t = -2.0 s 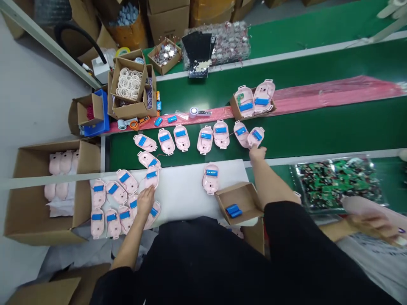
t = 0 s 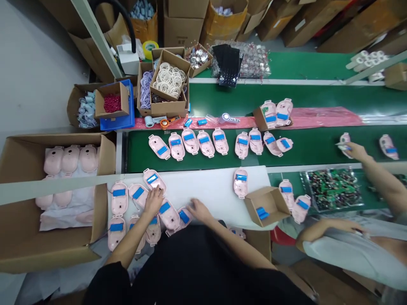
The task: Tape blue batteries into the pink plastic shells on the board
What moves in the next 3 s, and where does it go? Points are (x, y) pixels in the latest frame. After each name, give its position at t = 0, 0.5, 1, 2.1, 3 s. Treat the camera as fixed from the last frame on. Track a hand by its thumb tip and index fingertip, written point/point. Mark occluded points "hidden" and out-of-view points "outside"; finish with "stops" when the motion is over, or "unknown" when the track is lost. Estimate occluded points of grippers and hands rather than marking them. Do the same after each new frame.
pink shell with blue battery: (154, 180) (148, 151) (178, 153) stops
pink shell with blue battery: (183, 218) (190, 210) (225, 185) (244, 181) (221, 201)
pink shell with blue battery: (168, 213) (168, 213) (166, 205) hidden (158, 145)
pink shell with blue battery: (139, 195) (139, 195) (139, 195) (139, 195) (148, 146)
left hand: (162, 199)/(163, 191) (152, 163)/(152, 156) (179, 214)/(176, 204) unknown
right hand: (186, 207)/(188, 203) (199, 206)/(198, 208) (218, 192)/(222, 186) (241, 197)/(240, 187) (222, 212)/(229, 210)

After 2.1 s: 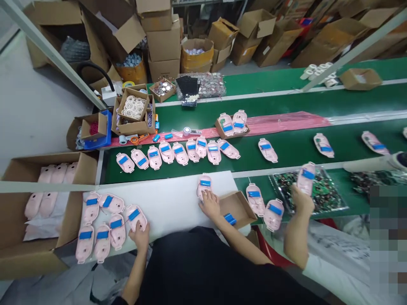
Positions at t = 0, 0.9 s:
pink shell with blue battery: (205, 186) (183, 206)
pink shell with blue battery: (112, 203) (125, 158)
right hand: (202, 201)/(202, 192) (186, 217)/(195, 216)

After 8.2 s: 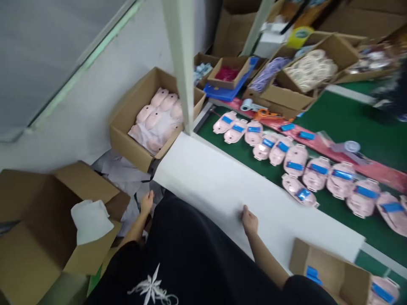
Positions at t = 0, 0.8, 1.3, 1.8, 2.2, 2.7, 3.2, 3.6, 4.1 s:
empty pink plastic shell: hidden (145, 131) (170, 157) (250, 195) (248, 190) (256, 192) (288, 207) (284, 209) (284, 209)
empty pink plastic shell: hidden (174, 127) (195, 152) (277, 212) (277, 219) (295, 205) (310, 219) (305, 224) (305, 224)
left hand: (159, 186)/(160, 184) (141, 134)/(141, 136) (163, 156)/(164, 158) (242, 187)/(249, 193) (241, 199)/(246, 193) (258, 202)/(259, 192) (287, 217)/(294, 210) (198, 188)/(194, 192) (149, 119)/(144, 115)
right hand: (245, 205)/(242, 217) (166, 131)/(166, 128) (195, 162)/(194, 155) (272, 231)/(270, 216) (263, 218)/(264, 217) (286, 218)/(290, 214) (298, 230)/(300, 226) (248, 224)/(246, 231) (175, 154)/(176, 158)

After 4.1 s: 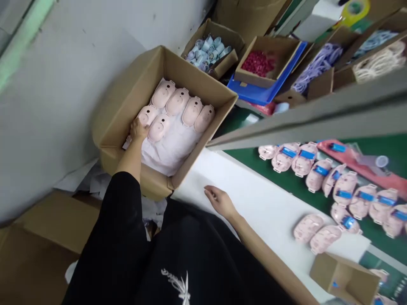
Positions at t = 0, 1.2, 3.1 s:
empty pink plastic shell: (146, 116) (262, 199) (287, 205)
empty pink plastic shell: (159, 127) (296, 218) (303, 217)
left hand: (148, 126)/(139, 119) (252, 198)/(252, 201) (193, 181)/(193, 179)
right hand: (205, 191)/(203, 190) (296, 228)/(295, 222) (235, 231)/(233, 231)

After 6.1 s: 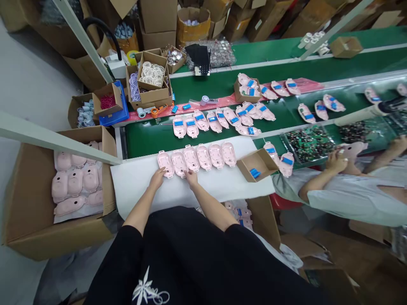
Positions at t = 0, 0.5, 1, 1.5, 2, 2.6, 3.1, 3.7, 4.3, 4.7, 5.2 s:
empty pink plastic shell: hidden hidden (80, 157) (64, 179) (56, 221) (118, 205) (138, 176) stops
empty pink plastic shell: hidden hidden (103, 155) (110, 156) (103, 152) (144, 178) (152, 172) stops
empty pink plastic shell: (95, 198) (95, 198) (95, 198) (95, 198) (95, 198) (95, 198) (95, 198) (100, 201) (102, 201) (99, 202) (139, 200)
left hand: (161, 177)/(167, 172) (109, 200)/(109, 207) (83, 160)/(71, 158) (56, 183)/(61, 179) (47, 232)/(55, 224) (123, 209)/(125, 209) (133, 189)/(138, 188) (98, 193)/(102, 193) (97, 204)/(94, 200) (82, 209)/(84, 207) (77, 211)/(75, 201)
right hand: (184, 169)/(184, 171) (189, 194)/(190, 201) (100, 196)/(108, 202) (104, 153)/(109, 145) (100, 160)/(100, 156) (142, 181)/(146, 179) (150, 184)/(151, 177) (155, 199)/(158, 203) (111, 194)/(116, 199) (94, 199)/(101, 201) (138, 202)/(145, 201)

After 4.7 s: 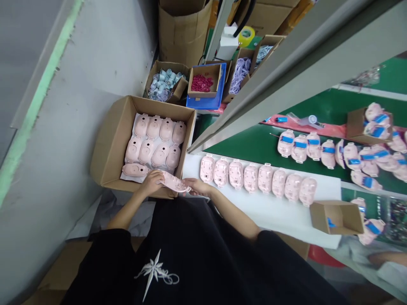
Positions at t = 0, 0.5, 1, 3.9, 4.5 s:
empty pink plastic shell: (174, 182) (208, 196) (193, 167) (193, 167) hidden
empty pink plastic shell: (135, 170) (134, 171) hidden (298, 210) (298, 210)
empty pink plastic shell: (146, 152) (146, 152) (146, 152) (145, 147) (170, 186)
empty pink plastic shell: (160, 155) (160, 155) (160, 155) (160, 155) (197, 173)
left hand: (163, 183)/(165, 182) (142, 176)/(140, 165) unknown
right hand: (180, 182)/(179, 183) (214, 201)/(211, 198) (199, 178)/(201, 174) (169, 162)/(169, 158) (198, 181)/(199, 175)

